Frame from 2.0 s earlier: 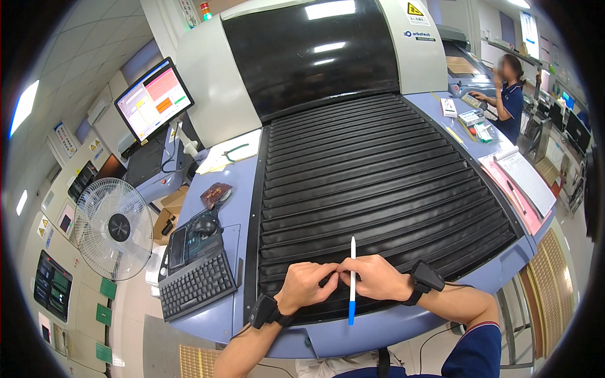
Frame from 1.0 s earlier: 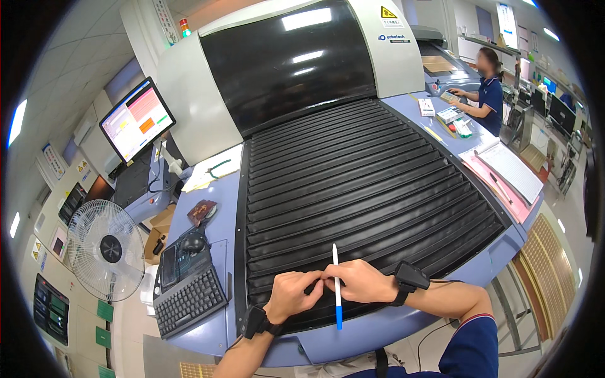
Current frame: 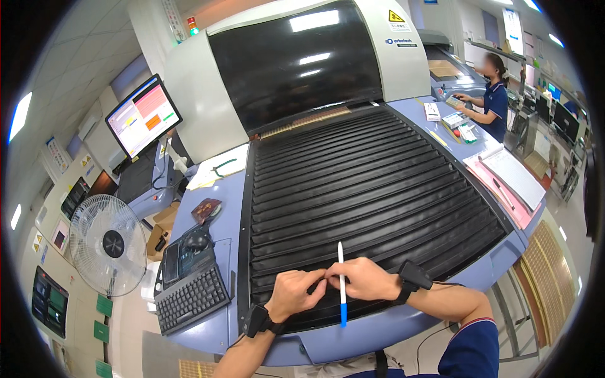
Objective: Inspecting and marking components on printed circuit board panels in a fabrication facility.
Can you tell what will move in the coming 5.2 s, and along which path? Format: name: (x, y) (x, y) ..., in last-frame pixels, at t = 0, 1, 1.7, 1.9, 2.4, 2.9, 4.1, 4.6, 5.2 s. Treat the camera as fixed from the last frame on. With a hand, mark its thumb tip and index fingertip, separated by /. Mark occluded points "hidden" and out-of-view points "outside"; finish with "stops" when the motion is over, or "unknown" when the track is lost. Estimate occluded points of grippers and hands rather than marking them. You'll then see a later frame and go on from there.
white pen with blue cap: (342, 284) (391, 210) (457, 152) (472, 136) (399, 235) (390, 245) (380, 288) stops
copper circuit board panel: (304, 121) (330, 201) (377, 136) (374, 168) (319, 205) (321, 209) (281, 170) hidden hidden
left hand: (318, 279)/(322, 272) (296, 240)/(273, 226) (314, 233)/(298, 219) (311, 235)/(295, 220) (308, 257)/(292, 245) (276, 271)/(264, 259) (355, 283)/(355, 274) (359, 286)/(352, 284) (358, 286)/(353, 281)
right hand: (332, 278)/(330, 271) (375, 212)/(375, 196) (407, 129)/(410, 121) (405, 160)/(401, 159) (384, 229)/(383, 210) (377, 248)/(379, 230) (363, 290)/(356, 274) (361, 290)/(355, 278) (361, 291)/(356, 280)

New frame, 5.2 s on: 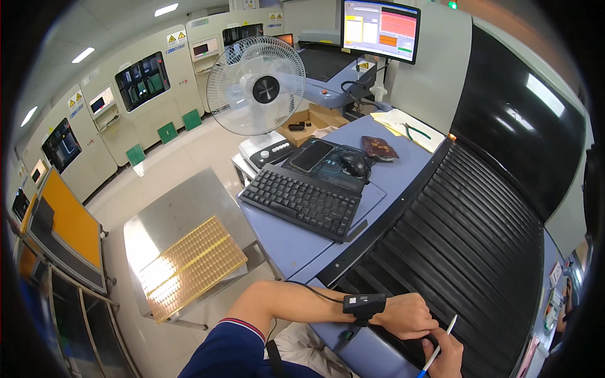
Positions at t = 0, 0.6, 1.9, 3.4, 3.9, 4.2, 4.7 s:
white pen with blue cap: (439, 348) (437, 348) (437, 348) (437, 348) (437, 346) (437, 346) (473, 351)
left hand: (424, 332)/(426, 326) (423, 332)/(425, 325) (421, 331)/(426, 325) (421, 330)/(426, 325) (422, 330)/(422, 326) (422, 330)/(423, 325) (420, 313)/(421, 314)
right hand: (427, 340)/(433, 329) (427, 340)/(433, 330) (426, 341)/(432, 330) (425, 341)/(431, 331) (426, 340)/(431, 331) (426, 340)/(431, 331) (467, 341)/(463, 347)

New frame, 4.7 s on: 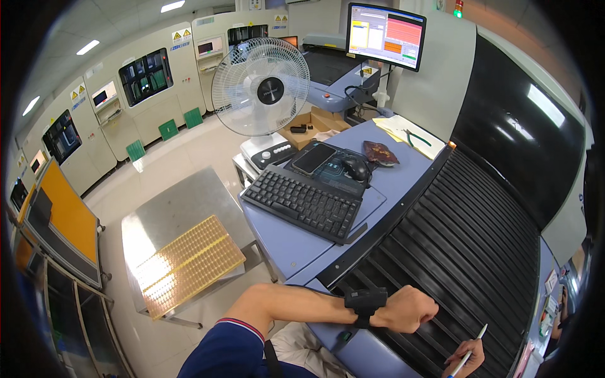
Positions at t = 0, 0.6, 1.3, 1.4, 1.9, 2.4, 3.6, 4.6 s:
white pen with blue cap: (469, 353) (487, 338) (485, 317) (477, 316) (478, 316) (490, 326) outside outside
copper circuit board panel: hidden (479, 192) (461, 258) (459, 260) (457, 257) (441, 268) (338, 270) (351, 268)
left hand: (417, 316)/(418, 317) (414, 248)/(437, 220) (421, 235)/(432, 232) (424, 239)/(428, 239) (417, 251)/(413, 237) (439, 273)/(427, 237) (265, 257)/(276, 254) (277, 266)/(275, 239)
right hand: (463, 344)/(458, 349) (485, 332)/(489, 321) (485, 312)/(492, 301) (474, 311)/(484, 299) (474, 309)/(480, 302) (497, 313)/(500, 308) (435, 365)/(433, 366) (447, 366)/(444, 367)

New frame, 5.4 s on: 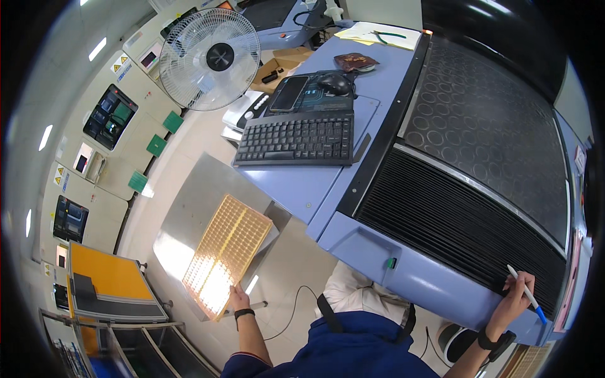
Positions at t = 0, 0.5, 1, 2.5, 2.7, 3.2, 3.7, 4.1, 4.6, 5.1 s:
white pen with blue cap: (527, 293) (527, 349) outside hidden hidden (503, 353) (501, 342) (504, 371) hidden (558, 132)
copper circuit board panel: (227, 255) (227, 255) (237, 234) hidden hidden hidden hidden (214, 286) stops
copper circuit board panel: (529, 361) (529, 361) (529, 361) hidden hidden (576, 236) (572, 222) (559, 272) hidden (517, 124)
left hand: (226, 284)/(227, 281) (229, 285)/(238, 285) (245, 256)/(253, 254) (299, 218)/(308, 196) (295, 215)/(306, 195) (298, 214)/(311, 195) (294, 215)/(304, 196) (301, 216)/(307, 201) (305, 215)/(314, 204) (304, 215)/(314, 204)
right hand: (523, 275)/(517, 277) (531, 330)/(528, 326) outside unknown

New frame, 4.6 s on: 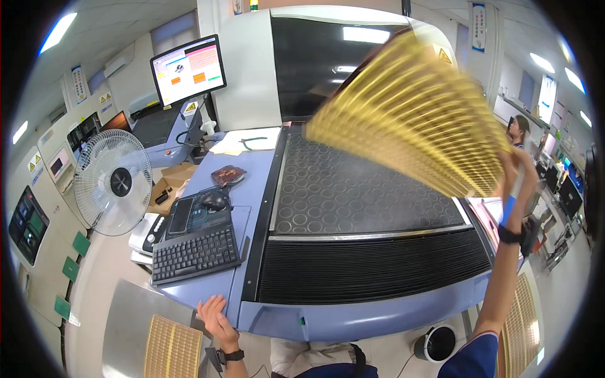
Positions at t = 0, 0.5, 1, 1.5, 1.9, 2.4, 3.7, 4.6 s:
white pen with blue cap: (513, 194) (398, 156) (367, 247) (364, 254) (370, 250) (376, 265) stops
copper circuit board panel: (416, 118) (366, 170) (353, 201) (351, 201) (341, 200) (318, 158) hidden hidden
left hand: (220, 313)/(224, 303) (219, 312)/(224, 303) (220, 313)/(225, 304) (185, 277)/(175, 267) (240, 202)/(239, 193) (349, 253)/(343, 248) (358, 259)/(354, 256) (358, 261)/(352, 256)
right hand: (498, 156)/(502, 151) (382, 151)/(388, 135) (352, 251)/(358, 230) (349, 255)/(355, 233) (357, 248)/(358, 231) (360, 262)/(355, 246) (362, 261)/(361, 250) (361, 261)/(360, 252)

